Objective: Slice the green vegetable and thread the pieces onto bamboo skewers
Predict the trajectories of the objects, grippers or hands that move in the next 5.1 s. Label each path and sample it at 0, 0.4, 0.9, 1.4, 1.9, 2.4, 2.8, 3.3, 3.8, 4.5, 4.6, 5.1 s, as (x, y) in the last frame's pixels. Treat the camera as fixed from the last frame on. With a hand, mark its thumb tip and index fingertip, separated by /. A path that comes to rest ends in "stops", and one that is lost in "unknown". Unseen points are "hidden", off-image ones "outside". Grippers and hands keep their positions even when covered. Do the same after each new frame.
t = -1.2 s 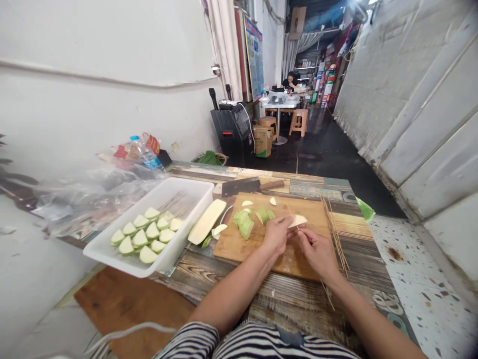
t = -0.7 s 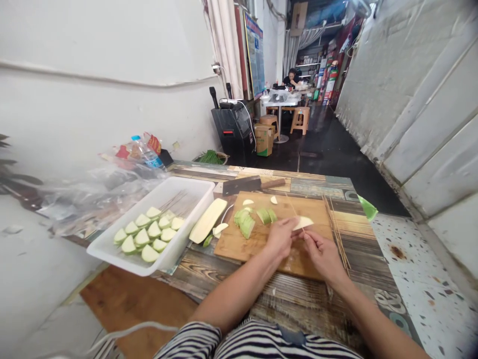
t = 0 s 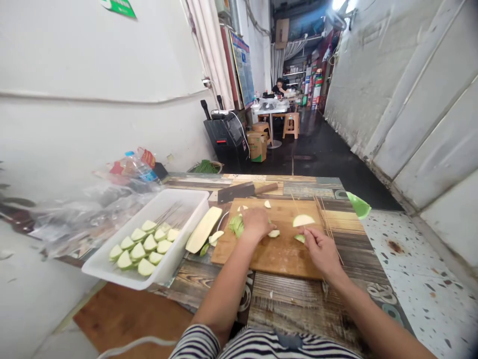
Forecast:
bamboo skewer: (307, 233) (304, 234) (303, 233) (302, 234) (302, 233) (293, 240) (289, 246) (289, 246) stops
half-moon zucchini slice: (303, 220) (300, 222) (299, 223) (298, 224) (298, 224) (290, 231) (285, 238) stops
left hand: (276, 225)/(265, 218) (278, 227)/(270, 215) (278, 226)/(271, 213) (276, 224)/(270, 209) (271, 218)/(272, 217) (266, 202)/(265, 202) (260, 200)/(263, 199) (260, 201)/(264, 200) (267, 203)/(269, 203) stops
right hand: (304, 231)/(298, 233) (303, 233)/(296, 235) (300, 234)/(296, 237) (298, 235)/(296, 237) (298, 235)/(295, 237) (293, 244)/(288, 242) (289, 249)/(284, 247) (289, 251)/(284, 250) (289, 247)/(284, 247) (291, 244)/(285, 245) (290, 242)/(284, 244) (291, 246)/(284, 242)

